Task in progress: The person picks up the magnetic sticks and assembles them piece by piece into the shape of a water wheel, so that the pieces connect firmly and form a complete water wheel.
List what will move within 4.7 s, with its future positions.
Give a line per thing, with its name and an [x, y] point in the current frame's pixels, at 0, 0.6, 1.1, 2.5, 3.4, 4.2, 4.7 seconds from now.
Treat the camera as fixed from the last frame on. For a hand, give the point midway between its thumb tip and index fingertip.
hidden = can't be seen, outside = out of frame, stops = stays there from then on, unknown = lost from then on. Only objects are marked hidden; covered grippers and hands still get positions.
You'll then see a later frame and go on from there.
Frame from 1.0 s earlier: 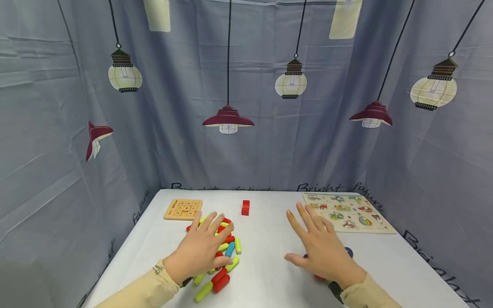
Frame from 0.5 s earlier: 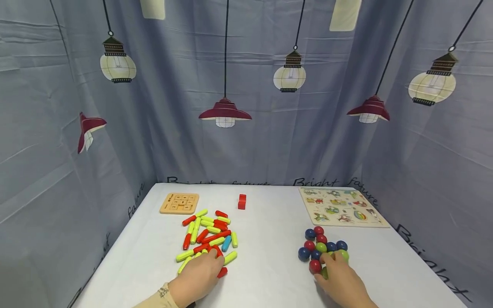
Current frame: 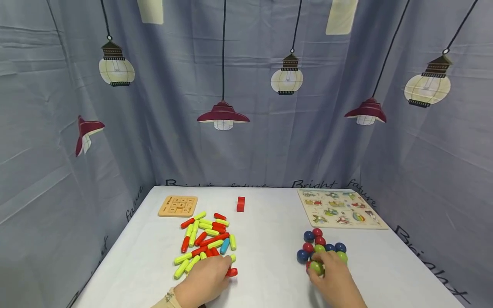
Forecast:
green magnetic ball: [316, 268] [265, 264] [268, 264] [263, 266] [267, 268] stops
red magnetic stick: [231, 273] [248, 269] [255, 270] [258, 284] [276, 289] [276, 275] [276, 267]
yellow-green magnetic stick: [233, 258] [231, 257] [230, 256] [251, 266] [256, 280] [266, 290] [278, 289]
red magnetic stick: hidden [214, 252] [214, 252] [214, 252] [240, 261] [249, 273] [256, 281]
light blue magnetic stick: [225, 246] [225, 246] [225, 246] [225, 246] [225, 246] [230, 252] [234, 255]
left hand: [234, 278] [255, 274] [237, 258] [255, 268] [243, 263] [248, 260] [236, 258]
right hand: [308, 269] [268, 265] [270, 263] [266, 266] [267, 268] stops

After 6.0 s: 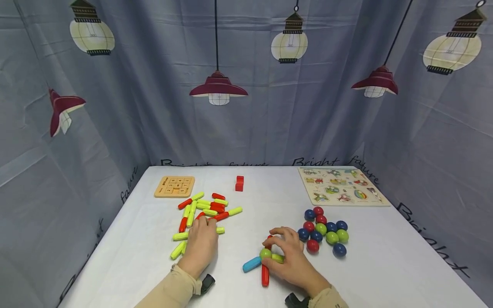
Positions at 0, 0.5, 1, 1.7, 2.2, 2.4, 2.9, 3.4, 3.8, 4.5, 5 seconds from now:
red magnetic stick: [270, 241] [265, 239] [259, 239] [257, 240] [252, 247] [249, 251] [246, 262] [245, 265] [245, 264] hidden hidden
yellow-green magnetic stick: [277, 258] [278, 254] [275, 250] [274, 246] [266, 236] [261, 238] [251, 243] [252, 243] [252, 242] [253, 245] hidden
red magnetic stick: [265, 275] [269, 272] [268, 271] [275, 261] [280, 254] [278, 252] [270, 251] hidden hidden [267, 251] [268, 249]
light blue magnetic stick: [252, 264] [254, 266] [253, 267] [264, 269] [276, 270] [276, 270] hidden hidden hidden [266, 266] [264, 266]
yellow-green magnetic stick: [220, 230] [224, 228] [245, 248] [251, 254] [257, 263] [257, 266] [261, 273] [261, 275] [260, 274] [247, 274] [246, 274]
red magnetic stick: hidden hidden [205, 232] [213, 232] [219, 232] [224, 229] [244, 250] [247, 252] [247, 252] hidden hidden
left hand: [219, 231] [229, 233] [249, 251] [220, 234] [218, 234] [227, 233] [250, 253] [252, 255] [253, 255] [264, 249] [268, 254]
right hand: [266, 255] [266, 253] [265, 253] [268, 251] [267, 251] [266, 251] [264, 254] [263, 256] [264, 251] [272, 250] [318, 235]

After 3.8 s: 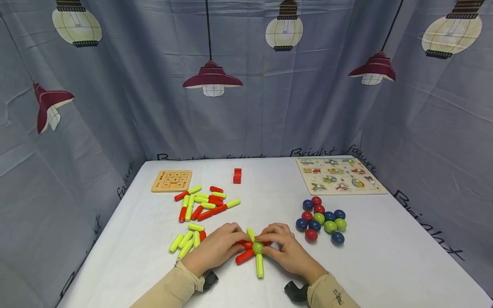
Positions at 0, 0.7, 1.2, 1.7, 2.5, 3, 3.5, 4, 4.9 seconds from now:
yellow-green magnetic stick: [251, 234] [252, 238] hidden hidden [251, 237] [265, 244] [267, 241] [268, 242] [267, 249]
red magnetic stick: hidden [265, 243] [266, 241] [267, 241] [267, 242] [259, 260] [259, 261] [259, 260] [253, 266]
light blue magnetic stick: hidden [265, 257] [263, 258] [263, 260] [262, 258] [242, 267] [240, 266] stops
yellow-green magnetic stick: [260, 266] [247, 266] [246, 266] [243, 265] [243, 263] hidden hidden hidden hidden
red magnetic stick: [246, 245] hidden hidden hidden hidden [257, 231] [257, 227] [260, 228] [266, 237]
red magnetic ball: [311, 235] [311, 235] [314, 233] [292, 231] [279, 240] [268, 275] [268, 275] [269, 275] [254, 279]
dark blue magnetic ball: [301, 224] [301, 224] [301, 224] [301, 225] [300, 225] [300, 228] [283, 234] [279, 239] [282, 252]
dark blue magnetic ball: [314, 226] [314, 226] [314, 226] [314, 226] [314, 226] [314, 226] [314, 226] [304, 228] [287, 231]
left hand: [252, 247] [263, 242] [267, 246] [269, 245] [264, 243] [261, 245] [268, 244] [266, 243] [268, 249]
right hand: [263, 243] [271, 242] [316, 226] [298, 231] [306, 222] [302, 227] [287, 233] [305, 225] [293, 231]

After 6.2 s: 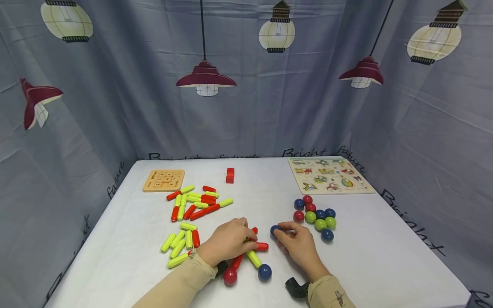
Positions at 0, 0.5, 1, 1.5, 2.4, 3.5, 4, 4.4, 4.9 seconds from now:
red magnetic stick: [254, 231] [253, 230] [251, 229] [257, 236] [265, 236] [261, 242] [262, 255] stops
yellow-green magnetic stick: [254, 258] [258, 256] [259, 255] [251, 260] [254, 260] [247, 262] [237, 262] [240, 259] [237, 261]
red magnetic stick: [261, 246] [262, 239] [261, 240] [261, 249] [265, 250] [260, 253] [252, 263] stops
red magnetic ball: [230, 276] [242, 280] [244, 280] [231, 276] [234, 276] [225, 273] hidden hidden hidden
dark blue magnetic ball: [264, 272] [271, 268] [272, 267] [257, 278] [260, 278] [249, 280] [226, 275] [226, 275] hidden
dark blue magnetic ball: [275, 230] [273, 232] [273, 235] [276, 251] [279, 254] [274, 262] [259, 281] [259, 281] [255, 282]
red magnetic ball: [299, 216] [299, 216] [298, 216] [286, 224] [273, 230] [274, 239] [276, 262] [277, 263] [275, 269]
dark blue magnetic ball: [327, 235] [327, 235] [327, 235] [327, 235] [327, 235] [298, 230] [288, 230] [282, 231] [275, 237]
right hand: [281, 230] [279, 231] [302, 218] [290, 223] [279, 228] [304, 229] [292, 230] [286, 231] [295, 225]

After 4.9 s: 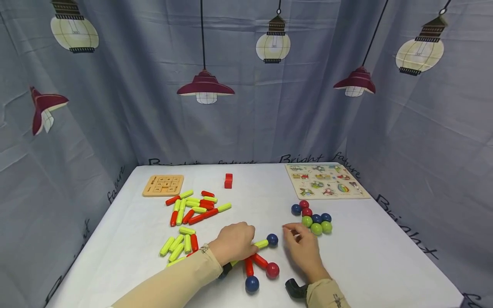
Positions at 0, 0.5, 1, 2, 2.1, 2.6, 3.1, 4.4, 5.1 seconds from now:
green magnetic ball: hidden hidden [246, 252] [245, 249] [244, 248] [246, 248] [251, 242] [255, 235] [255, 236]
red magnetic stick: [260, 261] [256, 263] [239, 268] [239, 264] [238, 263] [241, 264] [246, 256] [249, 248] [249, 250]
yellow-green magnetic stick: [234, 263] hidden hidden hidden [234, 241] [238, 242] [240, 234] [244, 228] [244, 229]
red magnetic stick: hidden hidden hidden hidden [242, 235] [243, 235] [248, 229] [253, 224] [253, 225]
light blue magnetic stick: hidden hidden [260, 248] [259, 245] [259, 245] [260, 243] [264, 238] stops
yellow-green magnetic stick: [261, 244] [261, 248] [255, 264] [254, 262] [254, 261] [256, 261] [261, 254] [262, 249] [262, 251]
red magnetic stick: [249, 267] [245, 266] [229, 261] [231, 255] [230, 255] [236, 253] [237, 248] [241, 241] [242, 241]
red magnetic ball: hidden hidden [238, 222] [239, 223] [239, 223] [240, 224] [246, 218] [251, 213] [251, 213]
dark blue magnetic ball: hidden hidden hidden hidden hidden [223, 232] [229, 227] [234, 220] [234, 220]
dark blue magnetic ball: [252, 284] [243, 284] hidden hidden [216, 261] [220, 257] [224, 254] [227, 244] [228, 247]
red magnetic ball: [272, 270] [268, 276] [234, 285] [232, 280] [232, 280] [235, 280] [241, 271] [242, 263] [243, 265]
dark blue magnetic ball: [272, 240] [275, 246] [267, 278] [265, 275] [265, 275] [268, 275] [272, 268] stops
green magnetic ball: [317, 229] [316, 229] [287, 234] [272, 241] [272, 241] [272, 238] [277, 233] hidden hidden
red magnetic stick: [194, 242] [194, 242] [194, 242] [194, 242] [194, 242] [194, 242] hidden [224, 228] [232, 229]
left hand: [258, 249] [256, 252] [256, 253] [252, 239] [237, 240] [242, 255] unknown
right hand: [291, 228] [321, 231] [290, 233] [279, 236] [279, 238] [278, 239] [282, 234] [272, 227] [266, 237]

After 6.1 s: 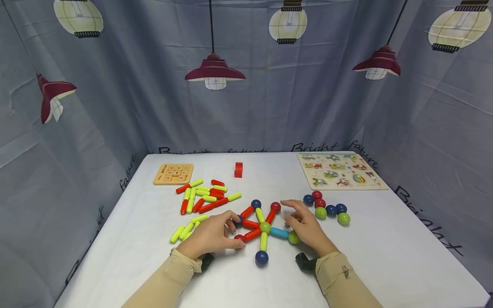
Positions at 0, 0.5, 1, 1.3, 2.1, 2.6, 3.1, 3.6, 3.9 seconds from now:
yellow-green magnetic stick: [260, 215] [260, 216] [266, 222] stops
red magnetic stick: [271, 216] [272, 218] [276, 228] [276, 229] [276, 229] [276, 229] [275, 228] [275, 228] [274, 233]
light blue magnetic stick: [280, 233] [280, 234] [278, 242] [278, 242] [278, 242] [278, 242] [277, 241] [278, 241] [269, 244]
yellow-green magnetic stick: [263, 241] [264, 243] [255, 247] [254, 247] [254, 247] [254, 247] [253, 246] [256, 248] [246, 239]
red magnetic ball: [276, 207] [277, 208] [286, 221] [286, 222] [286, 222] [286, 222] [287, 222] [286, 222] [289, 233]
dark blue magnetic ball: [256, 204] [257, 205] [269, 211] [269, 211] [269, 211] [269, 211] [270, 210] [268, 210] [278, 215]
dark blue magnetic ball: [238, 222] [238, 221] [243, 217] [242, 216] [242, 216] [242, 216] [243, 215] [242, 215] [252, 207]
red magnetic ball: [240, 240] [240, 240] [234, 235] [233, 234] [233, 234] [233, 234] [232, 237] [233, 241] [232, 224]
dark blue magnetic ball: [262, 258] [261, 260] [243, 260] [243, 259] [243, 259] [243, 259] [242, 258] [248, 263] [232, 246]
green magnetic ball: [294, 238] [295, 237] [294, 247] [294, 247] [294, 247] [294, 247] [293, 247] [293, 247] [283, 256]
red magnetic stick: [246, 213] [248, 213] [256, 214] [256, 214] [256, 214] [256, 214] [256, 213] [255, 214] [264, 212]
yellow-green magnetic stick: [200, 219] [200, 219] [200, 219] [204, 215] [216, 206] [233, 219] [237, 222] [238, 228] [242, 215]
left hand: [246, 235] [247, 243] [234, 228] [213, 219] [222, 210] [237, 222] [240, 227] [245, 233] [239, 226]
right hand: [285, 213] [284, 211] [287, 221] stops

